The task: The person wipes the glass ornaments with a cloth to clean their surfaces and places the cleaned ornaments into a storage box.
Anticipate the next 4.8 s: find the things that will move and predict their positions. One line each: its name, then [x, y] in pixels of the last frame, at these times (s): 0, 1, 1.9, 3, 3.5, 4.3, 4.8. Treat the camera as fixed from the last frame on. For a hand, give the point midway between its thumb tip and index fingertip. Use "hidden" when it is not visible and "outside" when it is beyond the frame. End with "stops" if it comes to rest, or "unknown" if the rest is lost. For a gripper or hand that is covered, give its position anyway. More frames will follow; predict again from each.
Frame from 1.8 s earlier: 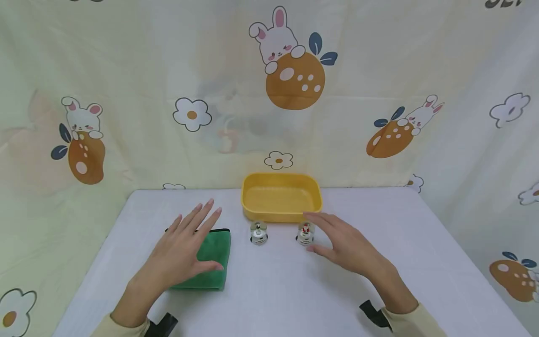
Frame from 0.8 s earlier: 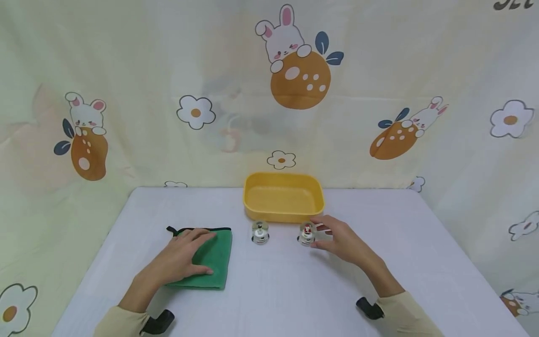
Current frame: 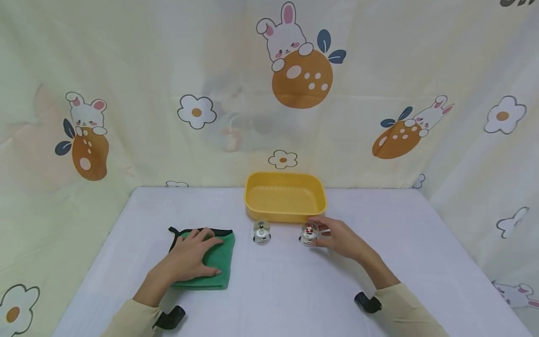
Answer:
green cloth with black trim: [205, 259] [202, 258] [200, 240] [240, 223] [250, 222] [255, 224] [249, 221]
snow globe with red Santa figure: [309, 234] [310, 235] [304, 228] [282, 216] [275, 213] [273, 215] [266, 210]
left hand: [233, 253] [223, 242] [216, 221] [252, 206] [261, 205] [264, 209] [257, 205]
right hand: [316, 231] [315, 233] [307, 227] [284, 216] [274, 213] [278, 214] [279, 210]

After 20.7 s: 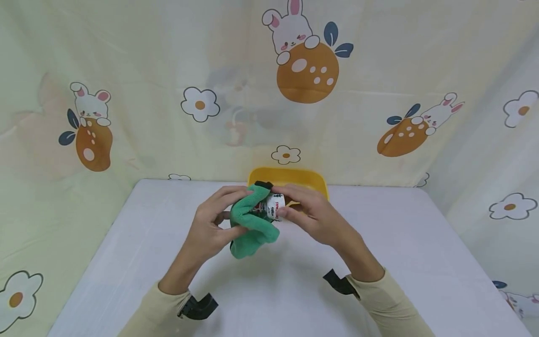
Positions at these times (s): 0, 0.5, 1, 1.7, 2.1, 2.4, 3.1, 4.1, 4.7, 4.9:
snow globe with red Santa figure: [269, 206] [267, 207] [266, 207] [267, 202] [273, 204] [275, 202] [268, 199] [275, 198] [271, 195] [271, 196]
left hand: [261, 208] [258, 207] [256, 204] [258, 201] [261, 202] [265, 204] [260, 199] [263, 201] [258, 196] [257, 196]
right hand: [282, 201] [280, 208] [278, 212] [274, 204] [277, 204] [278, 201] [278, 204] [284, 203] stops

